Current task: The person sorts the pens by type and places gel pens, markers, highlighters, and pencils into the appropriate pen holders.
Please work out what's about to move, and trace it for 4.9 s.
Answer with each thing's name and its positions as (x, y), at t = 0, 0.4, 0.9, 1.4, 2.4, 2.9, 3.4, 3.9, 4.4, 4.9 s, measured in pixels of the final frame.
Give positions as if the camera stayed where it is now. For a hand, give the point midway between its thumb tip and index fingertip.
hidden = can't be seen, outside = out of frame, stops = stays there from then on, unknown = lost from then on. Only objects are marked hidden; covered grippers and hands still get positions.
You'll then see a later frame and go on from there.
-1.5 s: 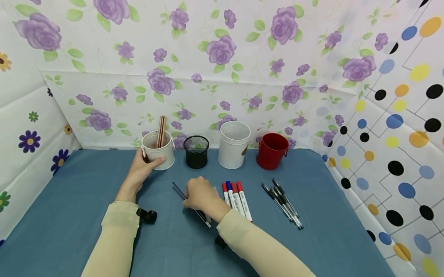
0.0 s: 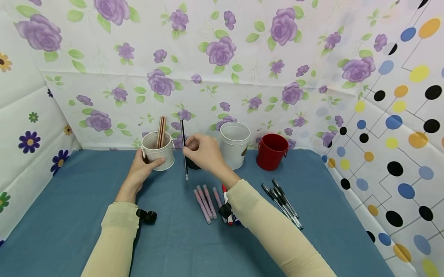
black striped pencil: (185, 150) (183, 133) (177, 118) (169, 117) (168, 138) stops
right hand: (184, 147) (183, 133) (177, 118) (170, 116) (171, 126) (178, 127) (194, 133) (215, 148) (222, 159) (222, 162)

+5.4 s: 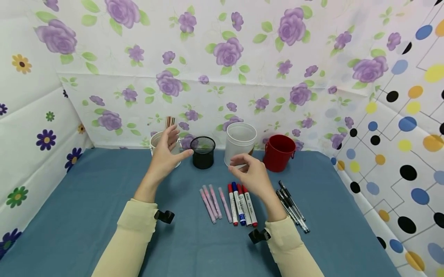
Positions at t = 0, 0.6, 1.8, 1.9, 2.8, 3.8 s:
left hand: (183, 137) (197, 140) (199, 145) (199, 146) (200, 149) (200, 149)
right hand: (227, 163) (227, 165) (227, 167) (227, 167) (227, 168) (206, 192)

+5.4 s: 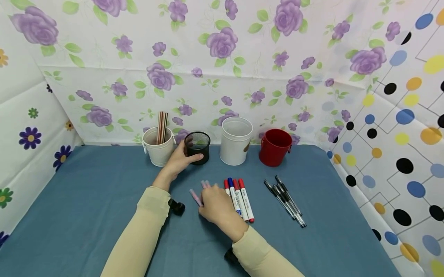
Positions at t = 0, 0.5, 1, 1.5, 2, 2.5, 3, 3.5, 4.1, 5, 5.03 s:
pink highlighter: (200, 203) (207, 188) (214, 170) (218, 162) (218, 151) (208, 134) (201, 136) (200, 141) (200, 142) stops
right hand: (200, 205) (208, 191) (213, 174) (215, 164) (215, 153) (206, 134) (200, 136) (199, 141) (198, 143) (198, 148) (198, 149)

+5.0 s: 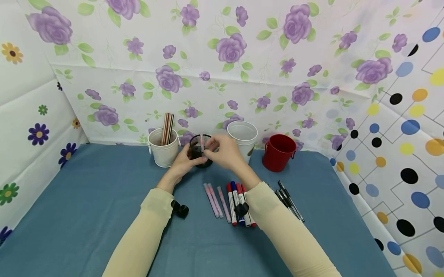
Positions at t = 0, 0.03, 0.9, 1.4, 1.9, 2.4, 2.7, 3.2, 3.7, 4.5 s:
pink highlighter: (211, 200) (211, 200) (211, 200) (210, 200) (206, 201) (208, 189) (207, 180) (211, 161) (214, 142) (209, 136)
right hand: (204, 150) (204, 151) (207, 191) (207, 197) (204, 201) (206, 190) (206, 181) (210, 162) (213, 140) (208, 133)

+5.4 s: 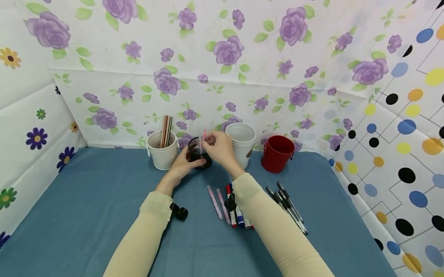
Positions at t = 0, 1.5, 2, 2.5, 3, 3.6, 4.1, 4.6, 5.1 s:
pink highlighter: (214, 202) (214, 202) (214, 202) (214, 202) (214, 202) (215, 199) (213, 201) (216, 195) (215, 186)
right hand: (201, 141) (199, 147) (203, 154) (209, 176) (210, 189) (210, 195) (210, 201) (210, 194) (211, 185)

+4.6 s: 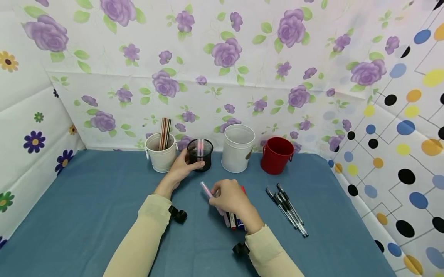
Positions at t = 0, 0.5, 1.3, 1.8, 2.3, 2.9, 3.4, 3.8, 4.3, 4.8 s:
pink highlighter: (212, 199) (213, 189) (215, 175) (216, 172) (215, 156) (205, 140) (202, 146) (201, 148) stops
right hand: (209, 196) (210, 187) (213, 175) (213, 172) (214, 154) (205, 139) (201, 143) (200, 147) (200, 148) (203, 154)

